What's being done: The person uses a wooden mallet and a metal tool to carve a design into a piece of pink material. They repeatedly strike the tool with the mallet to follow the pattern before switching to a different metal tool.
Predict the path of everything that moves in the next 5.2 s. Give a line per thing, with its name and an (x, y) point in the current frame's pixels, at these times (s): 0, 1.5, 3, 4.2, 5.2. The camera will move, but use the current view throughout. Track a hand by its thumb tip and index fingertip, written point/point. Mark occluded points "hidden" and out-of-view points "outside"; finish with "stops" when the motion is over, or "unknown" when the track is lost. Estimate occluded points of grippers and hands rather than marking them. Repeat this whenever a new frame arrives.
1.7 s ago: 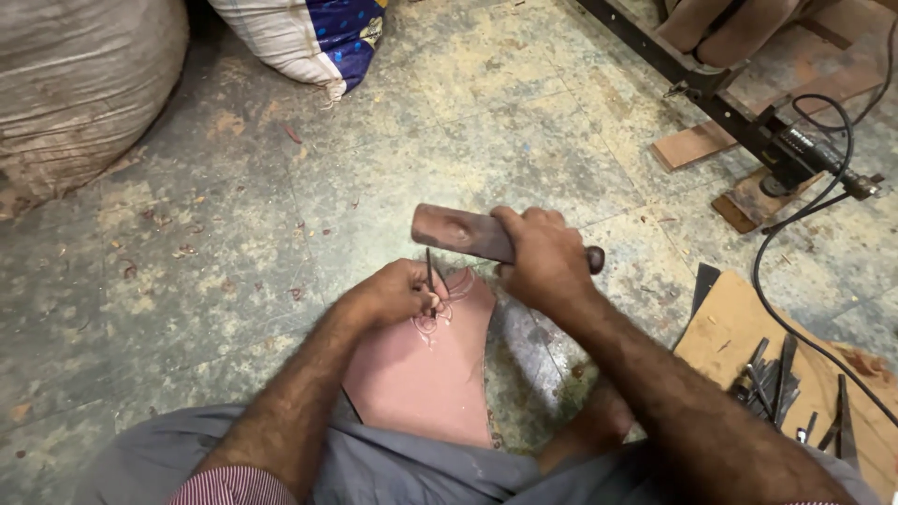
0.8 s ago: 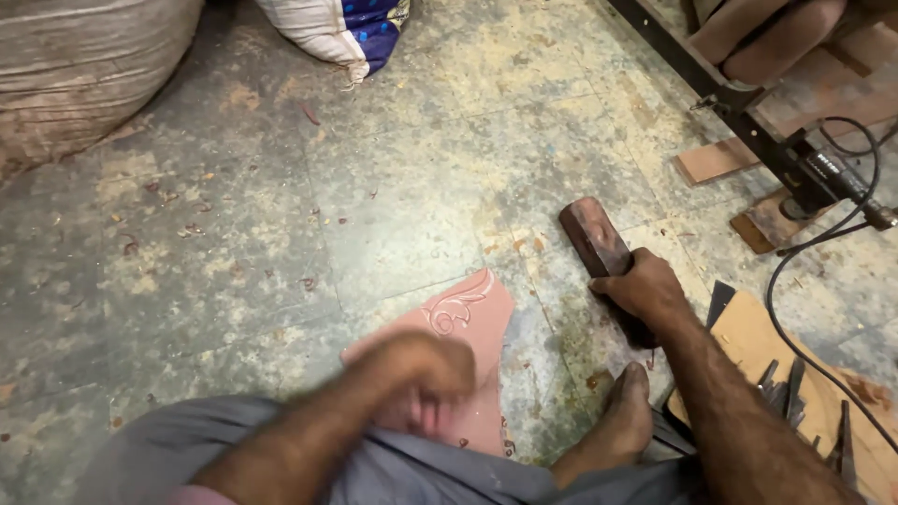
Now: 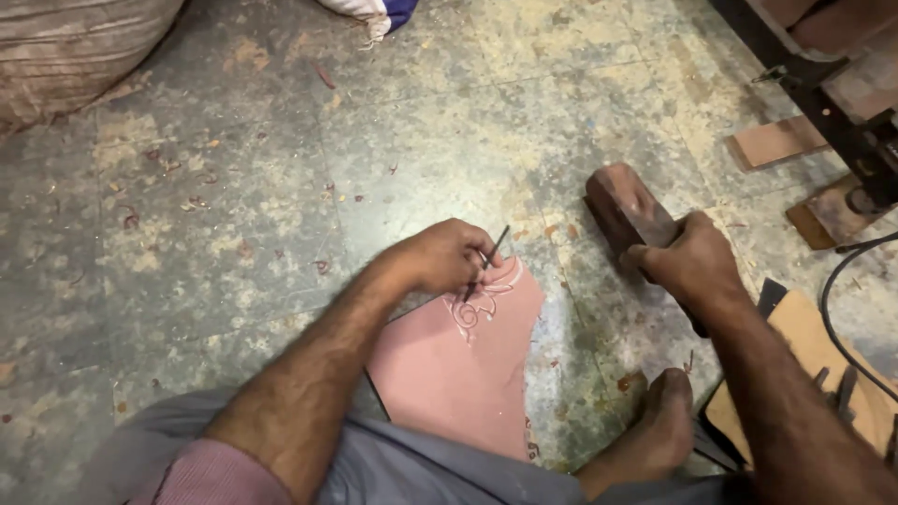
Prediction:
dark wooden mallet: (645, 238) (556, 248) (551, 244) (615, 250) (608, 249)
thin metal chisel: (485, 262) (483, 264) (478, 263) (446, 274) (442, 182)
left hand: (476, 266)/(494, 267) (472, 285)/(479, 282) (475, 285)/(478, 285) (450, 266)/(449, 285) (446, 189)/(446, 213)
right hand: (629, 259)/(672, 242) (540, 300)/(575, 225) (548, 295)/(569, 215) (595, 272)/(628, 229) (588, 273)/(632, 250)

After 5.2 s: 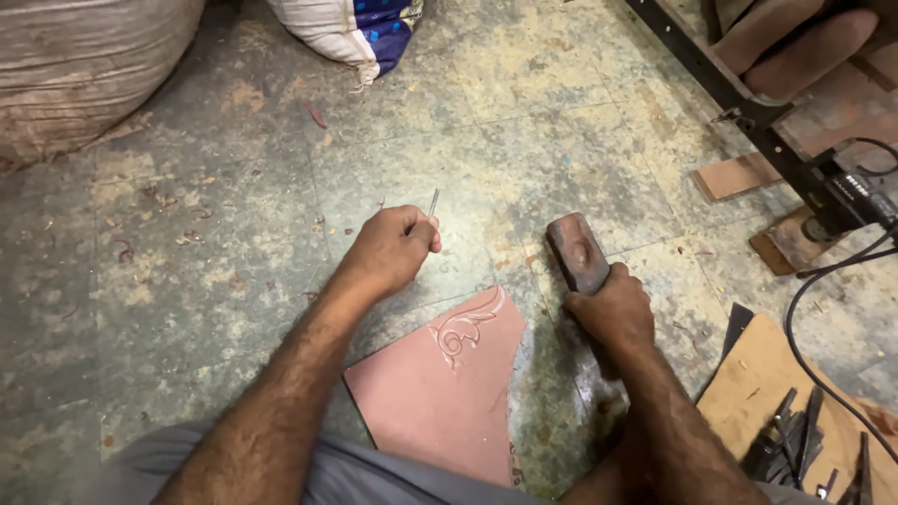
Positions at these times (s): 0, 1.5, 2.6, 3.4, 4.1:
dark wooden mallet: (586, 278) (599, 292) stops
thin metal chisel: (429, 217) (447, 283) (438, 266) (472, 238) (448, 213)
left hand: (433, 224)/(433, 246) (439, 296)/(435, 303) (437, 268)/(435, 287) (477, 233)/(486, 247) (450, 201)/(464, 216)
right hand: (569, 301)/(609, 279) (471, 472)/(511, 486) (481, 436)/(507, 447) (480, 441)/(508, 448) (628, 305)/(647, 314)

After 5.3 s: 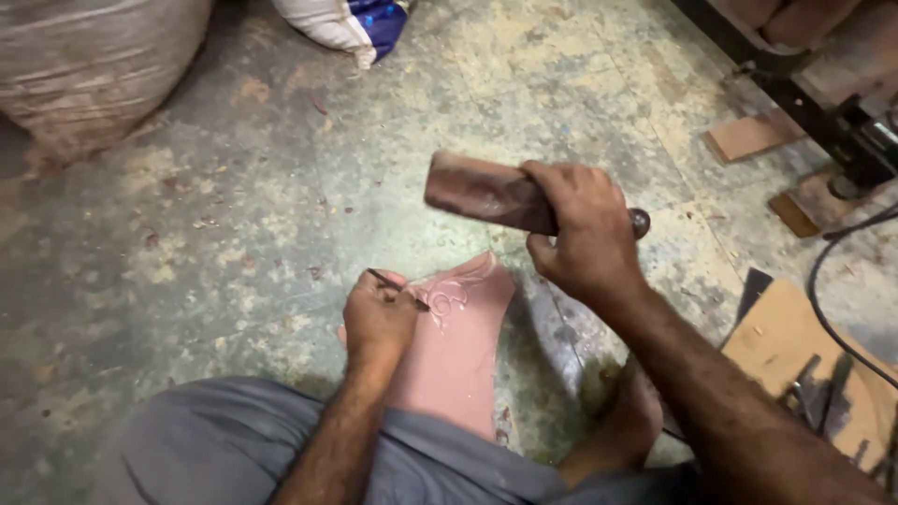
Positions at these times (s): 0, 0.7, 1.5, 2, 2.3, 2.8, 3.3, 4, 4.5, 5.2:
dark wooden mallet: (522, 199) (469, 232) (439, 257) (433, 265) (444, 268) (439, 279) (512, 189) (634, 174) (663, 211) (633, 215)
thin metal chisel: (398, 289) (414, 296) (417, 312) (419, 319) (432, 323) (396, 305) (360, 287) (351, 197) (412, 252) (442, 276)
left hand: (408, 291)/(401, 283) (423, 299)/(418, 290) (433, 310)/(427, 307) (433, 316)/(427, 316) (442, 315)/(439, 320) (440, 316)/(433, 311) (373, 279)/(366, 273) (362, 194)/(359, 181) (412, 256)/(420, 252) (438, 290)/(454, 268)
right hand: (536, 236)/(535, 166) (500, 258)/(469, 203) (460, 265)/(428, 235) (446, 282)/(419, 242) (449, 295)/(415, 263) (453, 314)/(415, 273) (524, 225)/(517, 163) (609, 234)/(645, 161) (626, 236)/(661, 210) (606, 239)/(642, 215)

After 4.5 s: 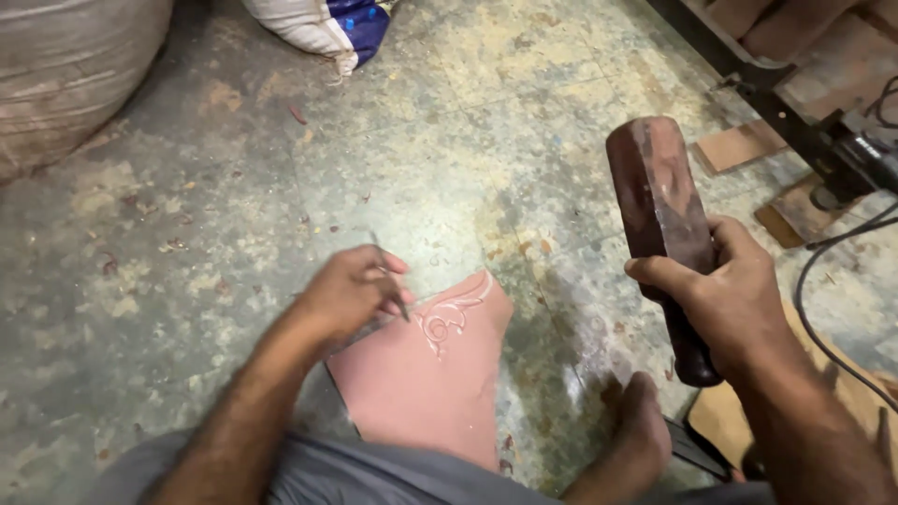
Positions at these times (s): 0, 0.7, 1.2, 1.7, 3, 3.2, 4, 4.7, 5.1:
dark wooden mallet: (671, 238) (634, 240) (617, 245) (589, 256) (586, 265) (586, 265) (581, 256) stops
thin metal chisel: (390, 278) (425, 304) (428, 316) (373, 259) (376, 262) (381, 260) (400, 232) (463, 287) (390, 181)
left hand: (390, 284)/(399, 277) (421, 321)/(437, 293) (416, 333)/(408, 334) (383, 270)/(377, 279) (383, 271)/(381, 275) (372, 273)/(382, 272) (394, 216)/(408, 215) (466, 268)/(472, 283) (388, 172)/(397, 170)
right hand: (635, 266)/(666, 236) (610, 266)/(642, 238) (595, 270)/(622, 241) (566, 277)/(604, 252) (652, 374)/(670, 343) (672, 346)/(671, 327) (556, 270)/(605, 260) stops

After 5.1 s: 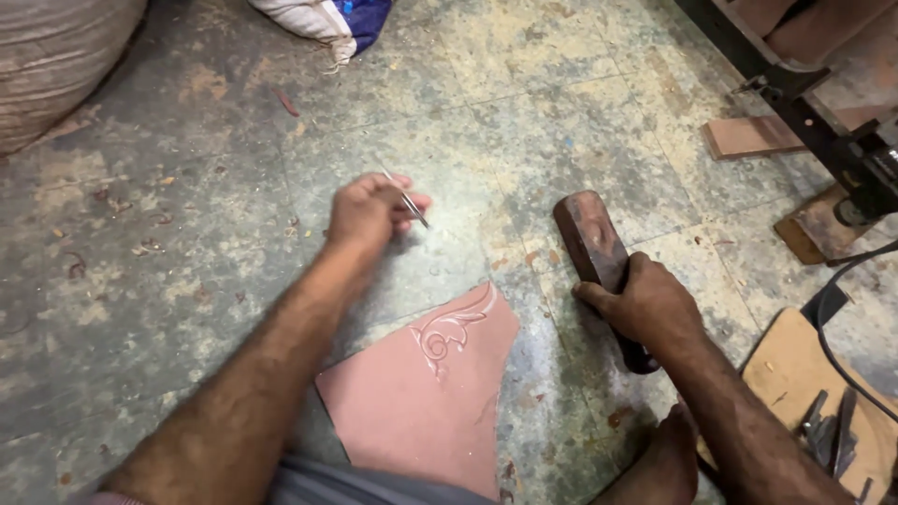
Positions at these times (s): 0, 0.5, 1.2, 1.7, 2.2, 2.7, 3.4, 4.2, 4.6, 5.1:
dark wooden mallet: (605, 275) (603, 275) (601, 275) (604, 275) (611, 269) (604, 213) (555, 206) (537, 189) (560, 197) (555, 192)
thin metal chisel: (406, 198) (404, 190) (424, 211) (463, 240) (470, 244) (469, 244) (474, 249) (473, 244) (480, 244) (482, 247)
left hand: (404, 188)/(413, 187) (409, 193)/(412, 184) (431, 220)/(428, 206) (471, 258)/(469, 241) (471, 255)/(477, 245) (475, 254)/(476, 247) (477, 254)/(480, 252) (480, 255)/(484, 254) stops
right hand: (578, 293)/(631, 281) (575, 294)/(628, 287) (573, 292)/(626, 283) (575, 293)/(629, 281) (589, 290)/(636, 277) (598, 261)/(625, 193) (563, 232)/(544, 177) (545, 231)/(545, 162) (563, 226)/(557, 166) (563, 238)/(574, 165)

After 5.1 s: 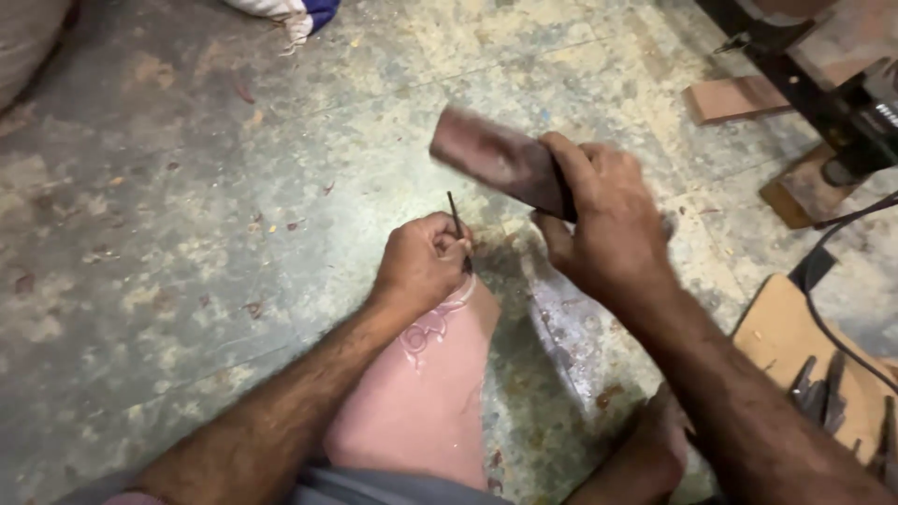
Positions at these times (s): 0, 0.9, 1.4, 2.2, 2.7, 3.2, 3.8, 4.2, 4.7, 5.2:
dark wooden mallet: (533, 171) (546, 177) (553, 166) (579, 205) (587, 213) (597, 218) (602, 230) (602, 241) (603, 256) (598, 270)
thin metal chisel: (460, 233) (468, 236) (469, 238) (483, 239) (487, 243) (491, 245) (496, 244) (494, 246) (500, 250) (498, 255)
left hand: (463, 243)/(468, 244) (470, 245)/(475, 247) (463, 245)/(479, 249) (473, 255)/(484, 255) (475, 256)/(487, 259) (479, 261)/(487, 261) (481, 262)/(489, 264) (482, 264)/(491, 266) (482, 273)/(490, 272) (478, 276)/(484, 280)
right hand: (544, 220)/(552, 140) (557, 225)/(556, 144) (546, 228)/(577, 144) (597, 242)/(578, 170) (587, 261)/(600, 179) (582, 266)/(614, 190) (602, 279)/(616, 198) (583, 285)/(637, 211) (596, 304)/(624, 226) (570, 310)/(626, 246)

